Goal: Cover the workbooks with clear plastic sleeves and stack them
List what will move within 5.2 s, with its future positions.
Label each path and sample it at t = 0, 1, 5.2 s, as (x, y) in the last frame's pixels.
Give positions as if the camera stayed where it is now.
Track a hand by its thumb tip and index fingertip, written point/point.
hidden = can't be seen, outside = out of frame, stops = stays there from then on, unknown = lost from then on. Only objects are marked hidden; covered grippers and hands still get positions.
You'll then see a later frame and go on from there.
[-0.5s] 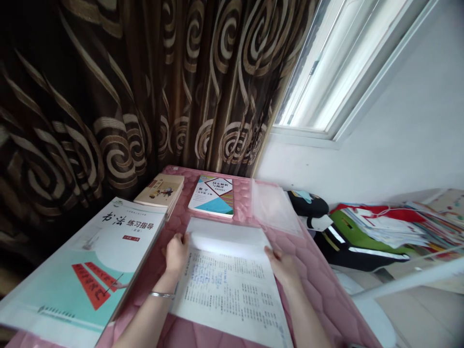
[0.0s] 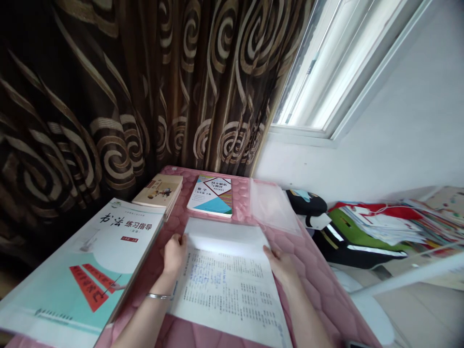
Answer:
clear plastic book sleeve: (225, 234) (224, 233) (229, 224)

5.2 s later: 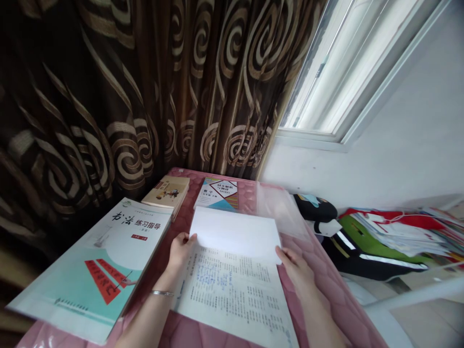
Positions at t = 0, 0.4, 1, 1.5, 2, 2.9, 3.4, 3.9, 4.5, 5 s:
clear plastic book sleeve: (236, 226) (234, 232) (234, 237) (233, 236) (232, 237) (234, 235) (231, 235) (232, 235) (233, 235) (236, 226)
right hand: (275, 248)/(275, 258) (274, 250)/(273, 260) (272, 252)/(273, 266) (272, 251)/(274, 266) (274, 250)/(274, 264) (275, 254)/(273, 262) (271, 251)/(270, 260) (273, 251)/(276, 269) (274, 252)/(273, 263) (278, 250)/(277, 260)

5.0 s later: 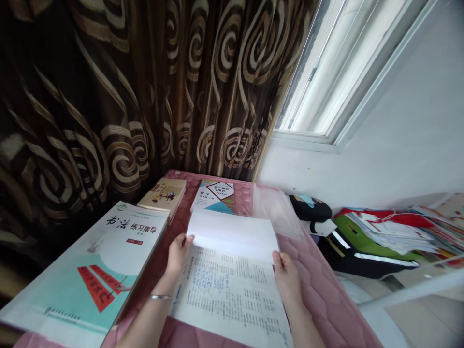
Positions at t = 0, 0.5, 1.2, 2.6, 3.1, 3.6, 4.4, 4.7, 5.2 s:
open workbook with white inside cover: (231, 275) (231, 270) (231, 270) (231, 264) (233, 262) (223, 285) (225, 291) (225, 284) (225, 284)
clear plastic book sleeve: (232, 228) (233, 226) (233, 227) (236, 215) (237, 216) (226, 247) stops
left hand: (193, 236)/(191, 243) (193, 240)/(190, 230) (191, 240)/(189, 229) (240, 337)/(243, 297) (227, 334)/(232, 326) unknown
right hand: (273, 251)/(273, 261) (275, 252)/(273, 257) (274, 254)/(272, 258) (270, 232)/(271, 241) (273, 231)/(271, 237) (266, 255)/(266, 258) (234, 259)/(238, 241) (234, 262)/(242, 246) unknown

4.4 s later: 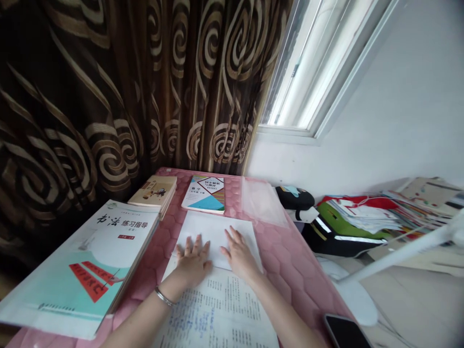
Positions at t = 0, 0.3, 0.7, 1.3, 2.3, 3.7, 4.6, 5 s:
left hand: (209, 262)/(208, 243) (209, 261)/(205, 242) (216, 230)/(211, 216) (207, 228)/(207, 216) (225, 231)/(222, 219) (203, 263)/(200, 246) stops

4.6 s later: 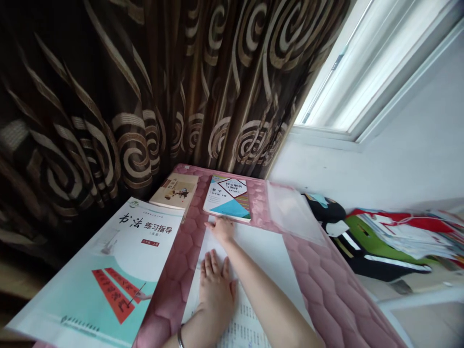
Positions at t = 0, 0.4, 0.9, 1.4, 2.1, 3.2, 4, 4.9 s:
left hand: (232, 280)/(225, 257) (232, 280)/(225, 256) (230, 279)/(224, 257) (231, 276)/(227, 255) (302, 298)/(287, 267) stops
right hand: (206, 223)/(214, 224) (205, 225)/(214, 228) (208, 229)/(207, 220) (265, 256)/(258, 255) (280, 234)/(288, 241) (280, 231)/(286, 240) (282, 248)/(286, 255) (254, 232)/(254, 223)

